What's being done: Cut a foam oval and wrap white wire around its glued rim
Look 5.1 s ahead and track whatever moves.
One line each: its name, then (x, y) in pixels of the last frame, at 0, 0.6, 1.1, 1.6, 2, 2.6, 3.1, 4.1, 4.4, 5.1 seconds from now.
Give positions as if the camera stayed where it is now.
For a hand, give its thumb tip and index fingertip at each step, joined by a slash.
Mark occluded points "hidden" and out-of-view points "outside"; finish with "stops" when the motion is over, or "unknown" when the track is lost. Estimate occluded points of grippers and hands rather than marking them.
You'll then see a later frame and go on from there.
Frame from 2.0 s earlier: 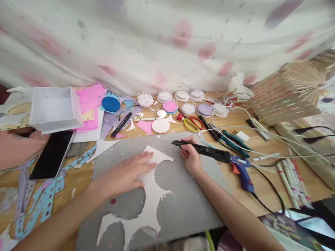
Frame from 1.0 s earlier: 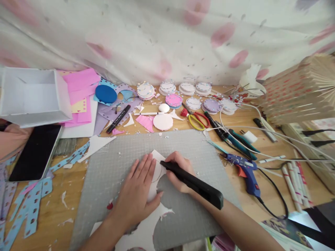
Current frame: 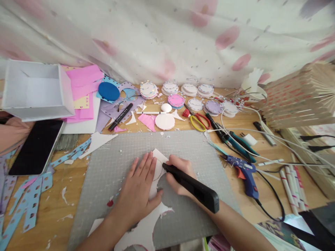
black utility knife: (191, 185) (208, 174) (193, 190) (195, 193) (194, 196) (191, 193) (194, 184) (193, 165) (201, 160) (201, 160)
white foam sheet with round cutouts: hidden (128, 192) (127, 193) (126, 193) (126, 193) (126, 192) (126, 192) (125, 200) (127, 201) (154, 198)
white foam oval: hidden hidden hidden hidden hidden hidden hidden (148, 163) (146, 162) (150, 156)
right hand: (169, 175)/(176, 174) (180, 167)/(180, 162) (171, 177)/(173, 175) (172, 180)/(177, 177) (171, 180)/(176, 180) (171, 179)/(174, 181) (173, 178)/(175, 177) (188, 151)/(181, 147) (174, 161)/(167, 159) (169, 167)/(160, 159)

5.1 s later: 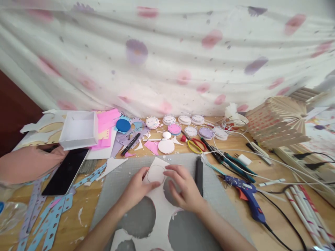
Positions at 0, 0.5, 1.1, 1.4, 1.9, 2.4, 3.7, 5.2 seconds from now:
white foam sheet with round cutouts: (160, 213) (160, 210) (162, 215) (160, 214) (162, 215) (161, 220) (154, 217) (153, 220)
white foam oval: (156, 174) (157, 182) (158, 188) (158, 186) (159, 189) (158, 191) (148, 193) (150, 192)
left hand: (160, 181)/(156, 172) (149, 192)/(151, 178) (148, 199)/(148, 187) (149, 185)/(148, 190) (151, 192)/(149, 196) (152, 193)/(150, 198) (149, 191)/(157, 188) (147, 178)/(143, 188)
right hand: (171, 183)/(164, 176) (155, 198)/(153, 171) (154, 203)/(150, 177) (155, 202)/(150, 177) (157, 205)/(155, 173) (156, 209)/(154, 174) (160, 181)/(160, 189) (156, 189)/(159, 189)

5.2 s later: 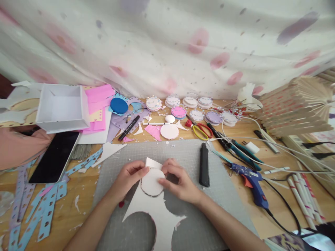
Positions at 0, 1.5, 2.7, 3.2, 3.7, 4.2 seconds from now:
white foam sheet with round cutouts: (159, 218) (159, 217) (158, 219) (158, 219) (160, 206) (163, 182)
white foam oval: (153, 183) (164, 177) (176, 166) (169, 170) (181, 169) (179, 154)
small white foam scrap: hidden hidden (163, 182) (152, 175) (134, 168) (122, 156)
left hand: (149, 168)/(144, 177) (154, 183)/(152, 190) (148, 182)/(147, 188) (155, 178)/(156, 168) (142, 161)/(139, 161) (125, 151)/(126, 154)
right hand: (160, 179)/(163, 179) (162, 183)/(156, 167) (178, 165)/(173, 178) (169, 170)/(167, 180) (179, 169)/(183, 184) (181, 152)/(173, 161)

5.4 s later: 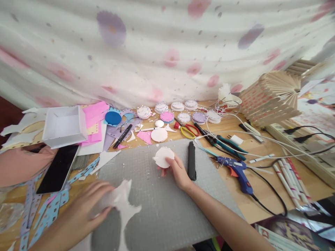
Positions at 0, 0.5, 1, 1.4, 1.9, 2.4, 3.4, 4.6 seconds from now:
black utility knife: (192, 161) (192, 161) (192, 161) (191, 158) (182, 157) (167, 151) (153, 180) (152, 181)
white foam oval: (164, 158) (161, 165) (154, 173) (142, 172) (138, 168) (140, 170) (142, 174) (140, 174)
right hand: (166, 157)/(161, 157) (162, 165)/(158, 164) (160, 175)/(150, 169) (182, 164)/(183, 153) (182, 158)/(178, 153) (167, 160)/(167, 155) (151, 181)/(158, 176) (151, 182)/(158, 178)

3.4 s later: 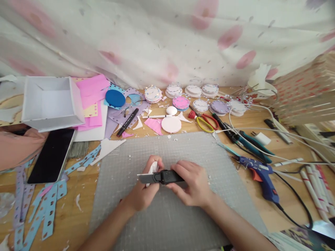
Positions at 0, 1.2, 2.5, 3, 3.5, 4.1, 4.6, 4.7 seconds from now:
black utility knife: (163, 177) (163, 178) (168, 171) (186, 159) (179, 165) (201, 151) (186, 157) (184, 158)
white foam oval: (152, 172) (150, 172) (148, 175) (157, 177) (153, 173) (148, 168) (159, 172) (158, 172)
left hand: (159, 180)/(159, 174) (161, 180)/(158, 173) (157, 188)/(159, 168) (163, 184)/(168, 167) unknown
right hand: (167, 184)/(171, 175) (166, 186)/(171, 177) (172, 178)/(176, 170) (172, 168)/(172, 164) (168, 175)/(169, 178) (192, 148)/(196, 155) (169, 170)/(171, 165) (169, 168)/(171, 167)

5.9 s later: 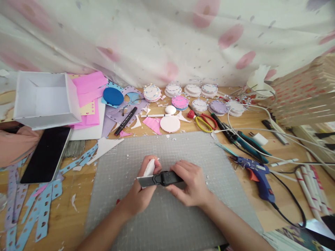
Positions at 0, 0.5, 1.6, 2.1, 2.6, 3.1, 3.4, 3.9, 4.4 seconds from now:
black utility knife: (164, 178) (160, 181) (181, 159) (166, 193) (184, 154) (163, 176) (167, 172) (185, 152) (190, 142)
white foam oval: (148, 172) (150, 172) (146, 174) (160, 174) (157, 171) (154, 168) (155, 168) (151, 170) (161, 158)
left hand: (159, 177)/(160, 173) (159, 181)/(160, 172) (157, 180)/(157, 167) (166, 178)/(168, 159) (163, 174)/(165, 157) (159, 174)/(164, 162) (161, 173)/(165, 162) (158, 174)/(161, 159) (138, 155)/(142, 163)
right hand: (165, 185)/(171, 180) (162, 189)/(169, 180) (178, 165)/(181, 163) (171, 181)/(165, 177) (184, 161)/(183, 146) (162, 184)/(171, 176) (165, 181)/(174, 172) (181, 157)/(187, 156) (189, 147)/(193, 146)

